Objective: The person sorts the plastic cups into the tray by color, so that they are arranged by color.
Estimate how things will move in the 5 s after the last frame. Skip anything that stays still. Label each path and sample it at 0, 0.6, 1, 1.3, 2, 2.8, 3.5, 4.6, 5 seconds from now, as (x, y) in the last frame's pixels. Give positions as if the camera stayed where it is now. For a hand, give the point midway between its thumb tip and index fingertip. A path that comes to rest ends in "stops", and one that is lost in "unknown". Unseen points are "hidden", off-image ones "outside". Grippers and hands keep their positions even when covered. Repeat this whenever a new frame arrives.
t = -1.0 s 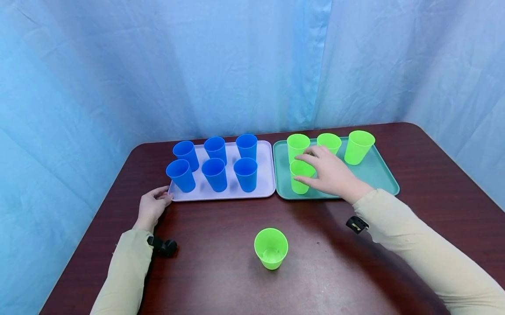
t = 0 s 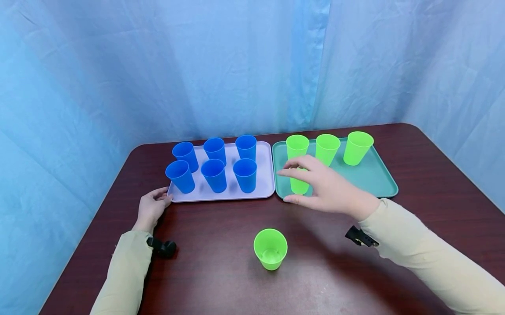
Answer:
green plastic cup: (271, 249) (271, 249) (271, 249) (271, 249) (269, 250) (274, 246) (292, 224) (335, 198) (338, 185)
right hand: (284, 188) (269, 224) (265, 239) (264, 250) (266, 261) (270, 253) (285, 228) (331, 196) (335, 182)

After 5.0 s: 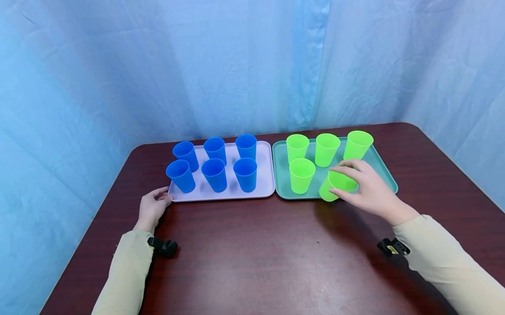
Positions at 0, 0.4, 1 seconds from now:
green plastic cup: (338, 185) (336, 178) (333, 173)
right hand: (334, 181) (332, 176) (328, 169)

